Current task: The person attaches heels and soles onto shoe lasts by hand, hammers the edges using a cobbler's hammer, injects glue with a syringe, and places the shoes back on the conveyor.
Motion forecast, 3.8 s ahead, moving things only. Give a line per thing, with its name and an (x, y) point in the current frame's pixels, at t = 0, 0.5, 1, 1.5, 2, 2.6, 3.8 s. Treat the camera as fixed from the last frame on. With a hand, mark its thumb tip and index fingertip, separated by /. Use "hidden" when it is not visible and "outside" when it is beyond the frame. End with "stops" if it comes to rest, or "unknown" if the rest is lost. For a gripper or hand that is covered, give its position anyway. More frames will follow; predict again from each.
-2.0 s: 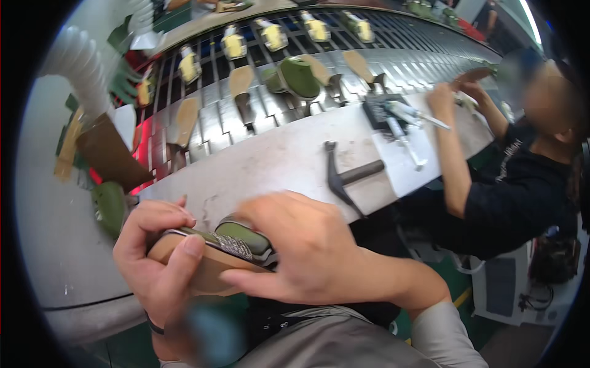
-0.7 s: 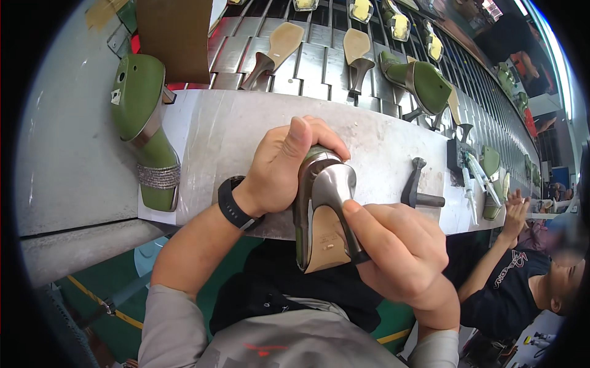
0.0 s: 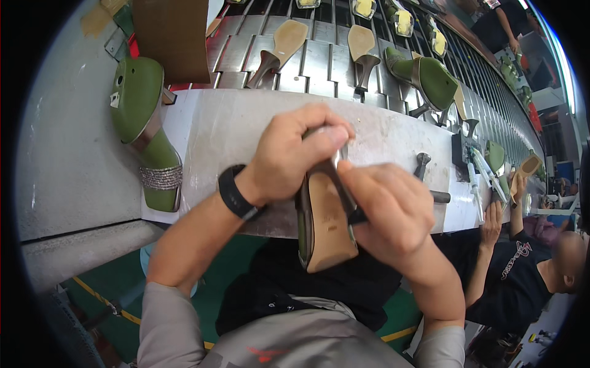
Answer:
green shoe last with silver heeled sandal: (326, 210) (328, 187) (321, 184) (323, 190) (319, 192) (316, 195) (300, 190)
left hand: (333, 119)/(346, 138) (343, 98)/(353, 113) (316, 79)/(346, 112) (316, 79)/(344, 112) (314, 94)/(341, 110) (311, 90)/(341, 108) (286, 234)/(255, 175)
right hand: (349, 187)/(347, 157) (339, 171)/(348, 178) (324, 163)/(346, 183) (323, 162)/(353, 184) (326, 187)/(354, 190) (318, 160)/(342, 168) (340, 202)/(354, 147)

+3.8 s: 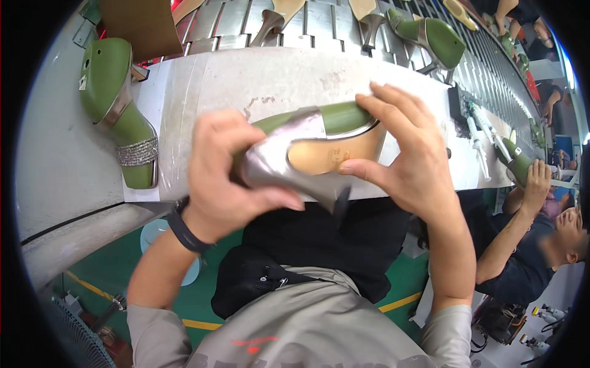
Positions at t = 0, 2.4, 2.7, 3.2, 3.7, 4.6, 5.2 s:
green shoe last with silver heeled sandal: (309, 147) (353, 240) (351, 242) (352, 243) (355, 247) (355, 165) (358, 158)
left hand: (297, 200)/(255, 133) (351, 251)/(339, 220) (342, 244)/(340, 226) (353, 251)/(337, 231) (365, 249)/(343, 229) (344, 196)/(370, 129) (357, 179)/(360, 130)
right hand: (353, 159)/(367, 97) (327, 292)/(324, 251) (337, 284)/(331, 262) (339, 278)/(332, 260) (331, 285)/(327, 251) (376, 191)/(392, 173) (428, 158)/(431, 135)

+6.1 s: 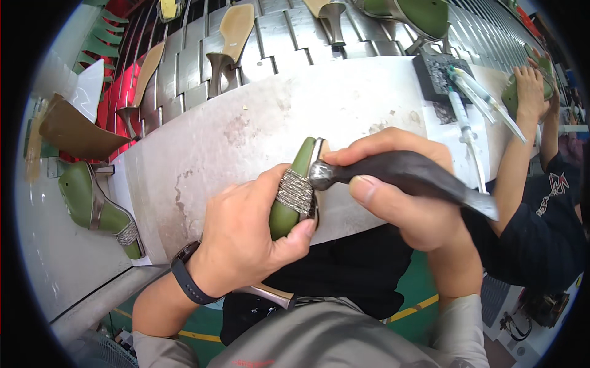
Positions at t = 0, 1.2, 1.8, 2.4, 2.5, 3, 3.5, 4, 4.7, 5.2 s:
green shoe last with silver heeled sandal: (288, 212) (297, 215) (299, 199) (304, 199) (303, 200) (286, 216) (303, 215) (299, 216) (193, 283) (189, 290)
cobbler's hammer: (401, 175) (386, 210) (370, 268) (315, 301) (312, 305) (315, 289) (397, 207) (382, 181) outside outside
left hand: (304, 219)/(291, 167) (308, 226)/(292, 168) (292, 203)/(291, 172) (297, 198)/(296, 173) (295, 201)/(294, 170) (290, 208)/(288, 162) (314, 241)/(295, 169) (309, 248)/(289, 172) (288, 319)/(209, 249) (276, 348)/(231, 348)
right hand: (367, 186)/(348, 156) (354, 218)/(351, 183) (338, 257)/(332, 227) (304, 277)/(307, 258) (298, 280)/(298, 262) (288, 287)/(284, 254) (361, 213)/(360, 181) (343, 189)/(347, 155) outside outside

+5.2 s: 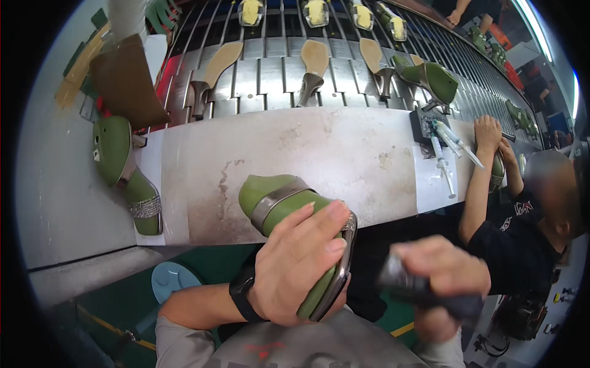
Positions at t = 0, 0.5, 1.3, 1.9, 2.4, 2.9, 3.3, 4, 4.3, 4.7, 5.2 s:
green shoe last with silver heeled sandal: (295, 216) (280, 196) (276, 198) (275, 201) (275, 202) (275, 200) (279, 197) (280, 202) (280, 204) (279, 200) (247, 230)
cobbler's hammer: (429, 290) (365, 270) (344, 312) (369, 271) (375, 209) (348, 174) (352, 178) (348, 173) (363, 193) (414, 261) (362, 154)
left hand: (347, 273)/(349, 239) (303, 242)/(306, 227) (311, 251)/(303, 233) (306, 254)/(310, 245) (310, 263)/(315, 249) (299, 259)/(308, 239) (292, 237)/(277, 158) (284, 241)/(279, 158) (280, 241)/(280, 156) (282, 228)/(304, 198) (262, 237)/(239, 229)
right hand: (403, 310)/(416, 281) (346, 270)/(345, 250) (320, 302)/(328, 279) (344, 269)/(344, 245) (355, 214)/(341, 198) (341, 152)/(331, 144) (346, 131)/(332, 147) (324, 130)/(318, 150) (352, 156)/(343, 170) (454, 259)/(428, 230) (310, 243)/(316, 196)

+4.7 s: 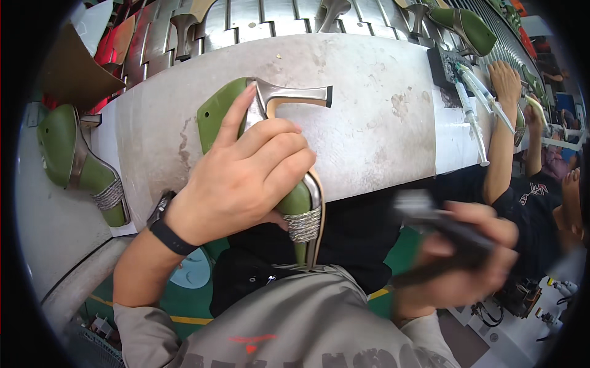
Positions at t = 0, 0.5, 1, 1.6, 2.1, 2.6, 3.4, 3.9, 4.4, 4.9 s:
green shoe last with silver heeled sandal: (272, 156) (232, 204) (212, 208) (242, 198) (254, 192) (253, 186) outside (157, 9) stops
green shoe last with silver heeled sandal: (81, 164) (81, 164) (81, 164) (81, 164) (81, 164) (81, 164) (81, 164) (77, 175) (152, 164) (225, 167)
cobbler's hammer: (447, 239) (380, 95) (380, 95) (380, 95) (380, 95) (380, 95) (380, 95) (368, 87) (387, 185) (333, 266)
left hand: (279, 192)/(306, 153) (254, 208)/(218, 206) (250, 232)/(191, 239) (142, 110)/(183, 91) (152, 107)/(223, 102) (158, 99)/(221, 85) outside (80, 165)/(44, 169) (133, 179)/(147, 147) (225, 198)/(227, 159)
right hand: (502, 251)/(476, 208) (317, 214)/(324, 150) (258, 275)/(256, 213) (286, 248)/(275, 197) (286, 250)/(282, 198) (287, 244)/(277, 196) (309, 175)/(318, 155) (372, 112)/(378, 82) (378, 163)/(384, 134) (325, 279)/(314, 243)

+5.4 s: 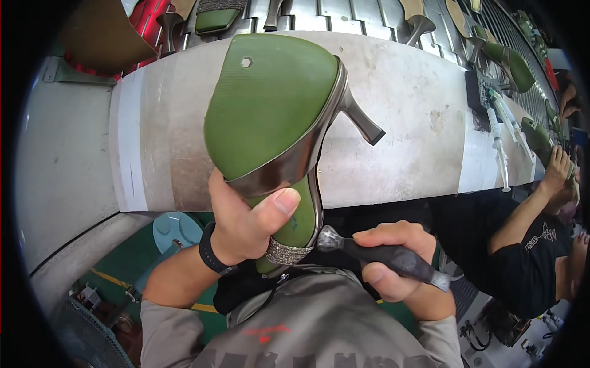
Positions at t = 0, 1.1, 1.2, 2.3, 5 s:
green shoe last with silver heeled sandal: (277, 152) (273, 149) (272, 149) (309, 16) outside
cobbler's hammer: (385, 258) (372, 261) (372, 262) (413, 132) (430, 146)
left hand: (291, 187)/(284, 131) (291, 186)/(280, 120) (291, 186)/(279, 121) (335, 0)/outside (277, 165)/(282, 158)
right hand: (358, 267)/(358, 233) (372, 273)/(363, 237) (368, 276)/(363, 240) (413, 145)/(423, 114) (306, 199)/(296, 156)

